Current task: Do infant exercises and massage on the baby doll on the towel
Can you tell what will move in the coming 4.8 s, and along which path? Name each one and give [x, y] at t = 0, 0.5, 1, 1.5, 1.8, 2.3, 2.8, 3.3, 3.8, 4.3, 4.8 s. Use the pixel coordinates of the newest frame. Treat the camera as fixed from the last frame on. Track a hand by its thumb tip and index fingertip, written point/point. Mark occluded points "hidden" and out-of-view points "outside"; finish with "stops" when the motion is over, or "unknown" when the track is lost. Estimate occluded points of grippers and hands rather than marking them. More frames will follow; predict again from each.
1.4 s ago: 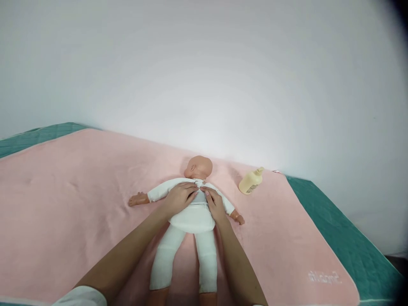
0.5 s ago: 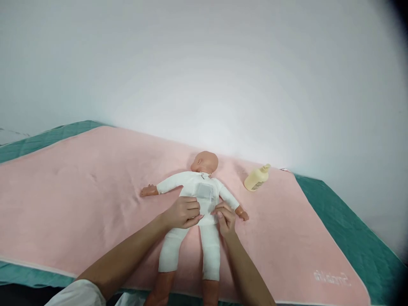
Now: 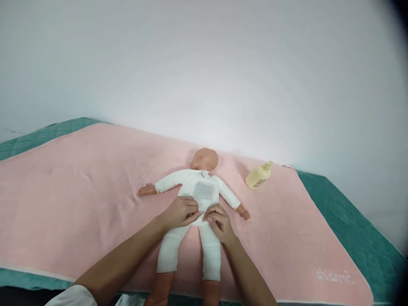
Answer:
left hand: [202, 212]/[194, 218] [197, 211]/[195, 217] [199, 207]/[200, 211] [199, 205]/[198, 211] [196, 204]/[201, 208] [197, 202]/[202, 205] [194, 202]/[202, 205] [196, 201]/[204, 198] [197, 200]/[204, 199] [198, 197]/[205, 192] [198, 196]/[204, 193]
right hand: [209, 218]/[202, 222] [214, 218]/[206, 220] [211, 215]/[203, 214] [210, 213]/[202, 214] [215, 215]/[206, 211] [212, 210]/[204, 205] [215, 209]/[207, 205] [212, 207]/[206, 199] [212, 207]/[206, 199] [212, 194]/[204, 192] [212, 194]/[203, 191]

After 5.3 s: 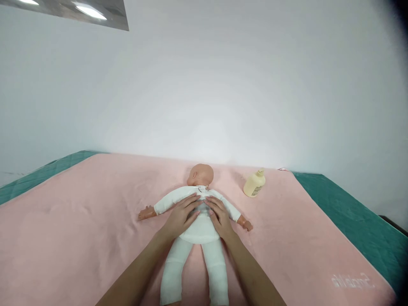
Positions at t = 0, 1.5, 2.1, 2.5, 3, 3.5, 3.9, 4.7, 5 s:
left hand: [199, 211]/[205, 202] [200, 206]/[203, 198] [200, 206]/[204, 199] [192, 208]/[199, 203] [201, 233]/[197, 238] [203, 229]/[193, 239] [199, 226]/[201, 230] [200, 223]/[201, 229] [200, 222]/[202, 224]
right hand: [210, 210]/[204, 202] [206, 211]/[203, 198] [206, 211]/[203, 196] [217, 214]/[210, 212] [213, 240]/[205, 241] [211, 239]/[203, 242] [214, 235]/[205, 230] [214, 231]/[205, 228] [213, 231]/[205, 224]

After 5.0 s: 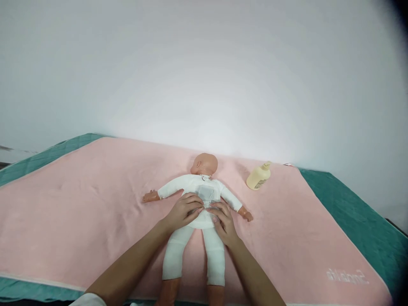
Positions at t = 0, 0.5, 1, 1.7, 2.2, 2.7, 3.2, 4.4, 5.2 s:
left hand: [202, 209]/[204, 211] [203, 206]/[204, 209] [200, 205]/[207, 203] [201, 203]/[207, 200] [200, 194]/[206, 190] [201, 196]/[206, 194] [202, 197]/[208, 192] [198, 190]/[204, 186] [198, 189]/[205, 187]
right hand: [214, 218]/[207, 211] [213, 214]/[205, 209] [213, 215]/[208, 203] [212, 213]/[210, 198] [215, 203]/[210, 195] [212, 201]/[206, 193] [213, 194]/[206, 190] [211, 193]/[206, 186] [211, 193]/[205, 187]

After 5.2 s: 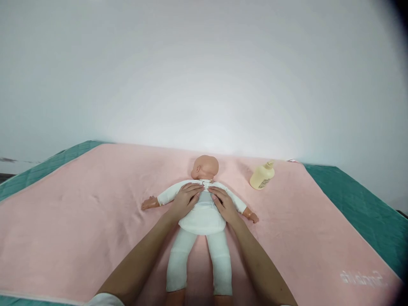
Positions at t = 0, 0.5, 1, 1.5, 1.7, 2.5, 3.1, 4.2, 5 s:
left hand: [199, 193]/[207, 190] [202, 224]/[204, 223] [207, 227]/[197, 232] [207, 224]/[200, 230] [200, 214]/[201, 223] unknown
right hand: [212, 196]/[206, 190] [222, 212]/[218, 219] [209, 229]/[213, 236] [211, 222]/[210, 228] [215, 216]/[209, 221] [214, 214]/[208, 219] [215, 210]/[206, 208] [215, 208]/[209, 200] [214, 206]/[207, 199]

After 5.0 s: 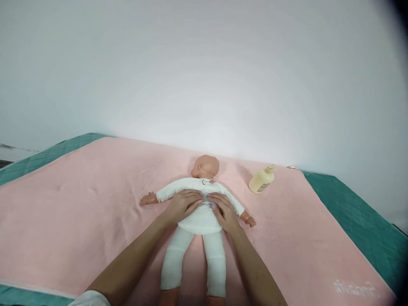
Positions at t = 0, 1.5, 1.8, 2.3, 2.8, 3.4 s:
left hand: [201, 202]/[205, 200] [203, 198]/[206, 190] [204, 198]/[205, 192] [203, 198]/[206, 186] [204, 198]/[206, 188] [192, 190]/[199, 188]
right hand: [213, 206]/[207, 199] [211, 204]/[209, 190] [210, 204]/[206, 192] [210, 200]/[206, 188] [209, 199]/[205, 188] [211, 201]/[210, 187]

